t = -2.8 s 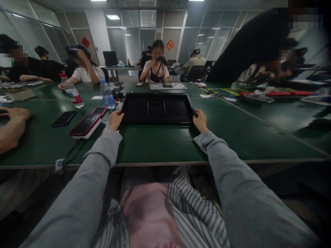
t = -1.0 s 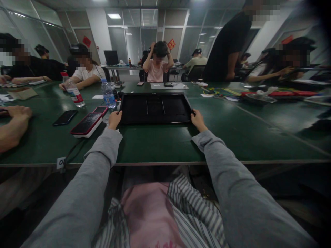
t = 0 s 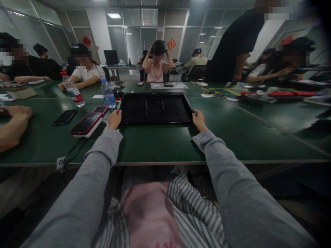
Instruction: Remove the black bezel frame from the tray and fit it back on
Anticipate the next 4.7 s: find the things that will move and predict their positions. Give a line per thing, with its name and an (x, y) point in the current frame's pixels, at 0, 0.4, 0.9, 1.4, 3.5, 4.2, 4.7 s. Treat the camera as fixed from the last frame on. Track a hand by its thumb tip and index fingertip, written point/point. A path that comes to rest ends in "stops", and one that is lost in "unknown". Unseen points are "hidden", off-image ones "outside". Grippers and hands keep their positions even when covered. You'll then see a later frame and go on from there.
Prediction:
black bezel frame: (156, 108) (156, 108) (156, 108) (156, 108) (154, 111) (162, 108) (206, 105)
black plastic tray: (156, 109) (156, 109) (156, 109) (156, 109) (154, 112) (162, 109) (206, 106)
right hand: (193, 113)/(192, 110) (192, 113)/(192, 110) (192, 113)/(192, 111) (192, 113)/(192, 110) (190, 113)/(189, 112) (195, 112)/(198, 107) (225, 118)/(235, 115)

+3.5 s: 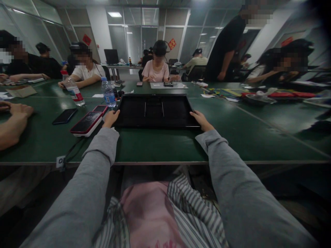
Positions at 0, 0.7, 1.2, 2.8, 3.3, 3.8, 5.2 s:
black bezel frame: (155, 111) (162, 108) (206, 105) (242, 92) (177, 82) (157, 92) (154, 113)
black plastic tray: (155, 112) (162, 108) (206, 106) (242, 111) stops
left hand: (119, 111)/(117, 114) (118, 110)/(117, 113) (118, 111)/(118, 114) (119, 111)/(119, 115) (118, 110)/(117, 110) (117, 107)/(115, 104) (121, 116)/(119, 117)
right hand: (190, 113)/(189, 112) (196, 112)/(198, 107) (225, 118)/(236, 115) (231, 113)/(252, 106) (197, 103)/(205, 91) (192, 110)/(196, 104) (190, 118)/(190, 117)

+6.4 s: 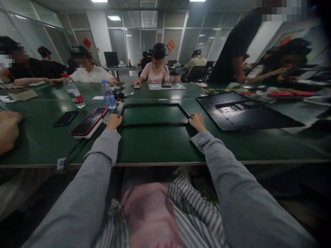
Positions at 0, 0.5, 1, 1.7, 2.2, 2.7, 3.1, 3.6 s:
black bezel frame: (154, 114) (156, 114) (156, 112) (161, 99) (159, 103) (157, 105) stops
black plastic tray: (241, 112) (241, 112) (238, 110) (186, 108) (158, 107) (157, 102) stops
left hand: (122, 117)/(120, 119) (134, 121)/(129, 115) (136, 123)/(130, 122) (135, 116)/(129, 116) (135, 116)/(130, 113) (135, 117)/(131, 116) (133, 114)/(131, 113) (124, 109)/(121, 108)
right hand: (191, 118)/(191, 115) (241, 123)/(268, 124) (233, 126)/(250, 120) unknown

